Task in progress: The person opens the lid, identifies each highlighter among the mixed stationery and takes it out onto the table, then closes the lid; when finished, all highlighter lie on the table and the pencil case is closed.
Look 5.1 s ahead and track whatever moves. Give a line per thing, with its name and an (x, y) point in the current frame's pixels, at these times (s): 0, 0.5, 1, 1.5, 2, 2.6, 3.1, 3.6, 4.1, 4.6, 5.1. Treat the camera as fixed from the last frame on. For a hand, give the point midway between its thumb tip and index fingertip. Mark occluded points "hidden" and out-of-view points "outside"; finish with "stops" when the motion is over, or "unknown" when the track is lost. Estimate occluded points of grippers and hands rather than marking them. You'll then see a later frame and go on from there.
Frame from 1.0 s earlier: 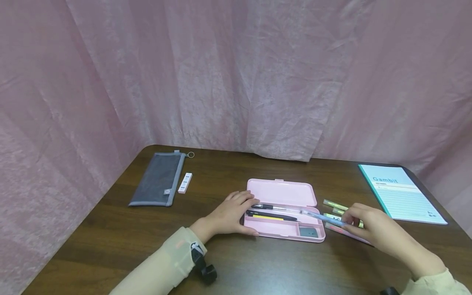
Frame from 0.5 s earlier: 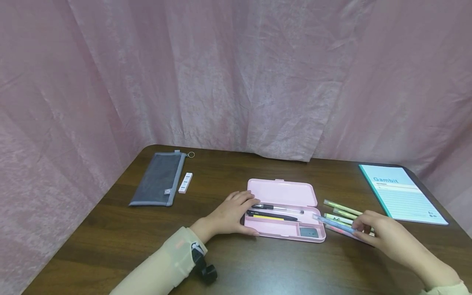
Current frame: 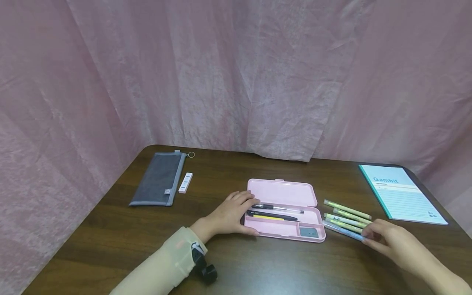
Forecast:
blue highlighter: (349, 234) (353, 238) (352, 239) (352, 240) (352, 241) (353, 243) stops
right hand: (359, 240) (364, 245) (361, 245) (361, 246) (362, 248) (364, 246) (355, 237) (352, 232) (337, 215) (322, 203) (313, 201)

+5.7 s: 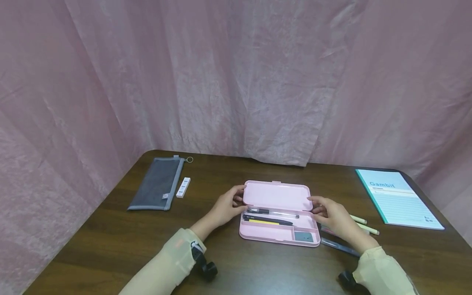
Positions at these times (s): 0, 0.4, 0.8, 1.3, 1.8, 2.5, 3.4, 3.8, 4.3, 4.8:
left hand: (245, 196) (245, 196) (244, 194) (243, 193) (244, 197) (244, 200) (244, 201) (244, 202) (249, 210) (252, 217)
right hand: (307, 207) (308, 206) (310, 205) (310, 206) (311, 206) (307, 209) (307, 194) (306, 196) (306, 204) (303, 215)

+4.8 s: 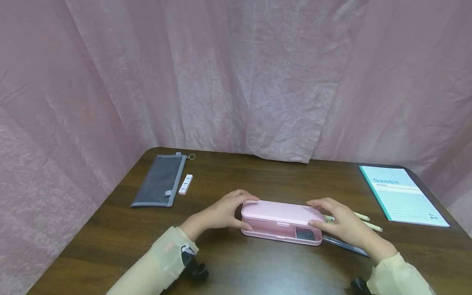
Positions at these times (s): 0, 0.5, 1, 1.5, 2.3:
right hand: (305, 212) (299, 221) (297, 224) unknown

